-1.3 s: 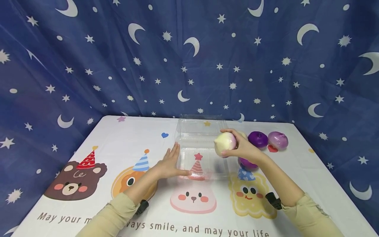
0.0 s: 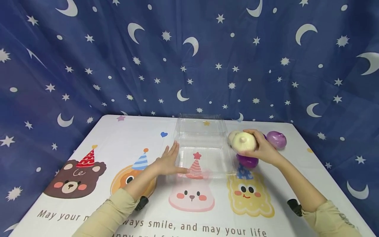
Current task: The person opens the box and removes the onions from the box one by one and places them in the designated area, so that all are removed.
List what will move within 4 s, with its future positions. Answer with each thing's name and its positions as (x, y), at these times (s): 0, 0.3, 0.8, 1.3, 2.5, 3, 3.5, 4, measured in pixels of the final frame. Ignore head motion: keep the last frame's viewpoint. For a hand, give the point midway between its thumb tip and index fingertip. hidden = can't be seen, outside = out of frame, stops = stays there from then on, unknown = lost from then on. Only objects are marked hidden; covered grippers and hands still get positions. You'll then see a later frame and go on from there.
white onion: (244, 143) (247, 144) (257, 149) (260, 148) (270, 153) (268, 154) stops
right hand: (242, 142) (246, 142) (256, 147) (261, 149) (270, 151) (267, 153) stops

